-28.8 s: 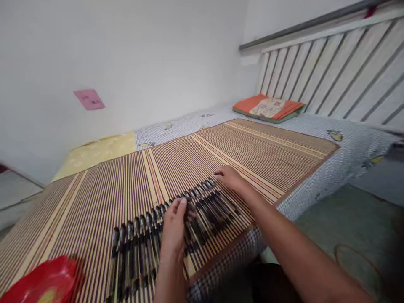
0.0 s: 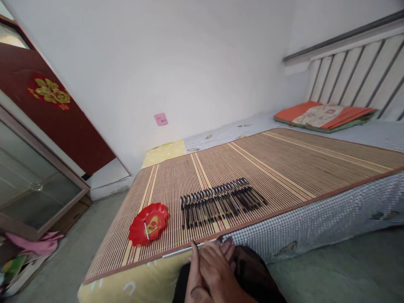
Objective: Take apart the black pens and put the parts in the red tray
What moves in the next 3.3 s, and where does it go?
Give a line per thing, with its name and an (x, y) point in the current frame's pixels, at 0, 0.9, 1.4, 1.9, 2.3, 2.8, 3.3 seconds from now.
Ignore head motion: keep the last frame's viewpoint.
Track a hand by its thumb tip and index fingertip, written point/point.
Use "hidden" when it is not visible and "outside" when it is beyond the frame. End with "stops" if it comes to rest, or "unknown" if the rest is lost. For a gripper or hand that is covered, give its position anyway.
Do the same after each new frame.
right hand: (193, 270)/(187, 258) (263, 206)/(225, 208) (282, 220)/(260, 225) (237, 264)/(230, 289) (237, 262)/(230, 288) (237, 269)/(231, 289) (236, 273)/(231, 289)

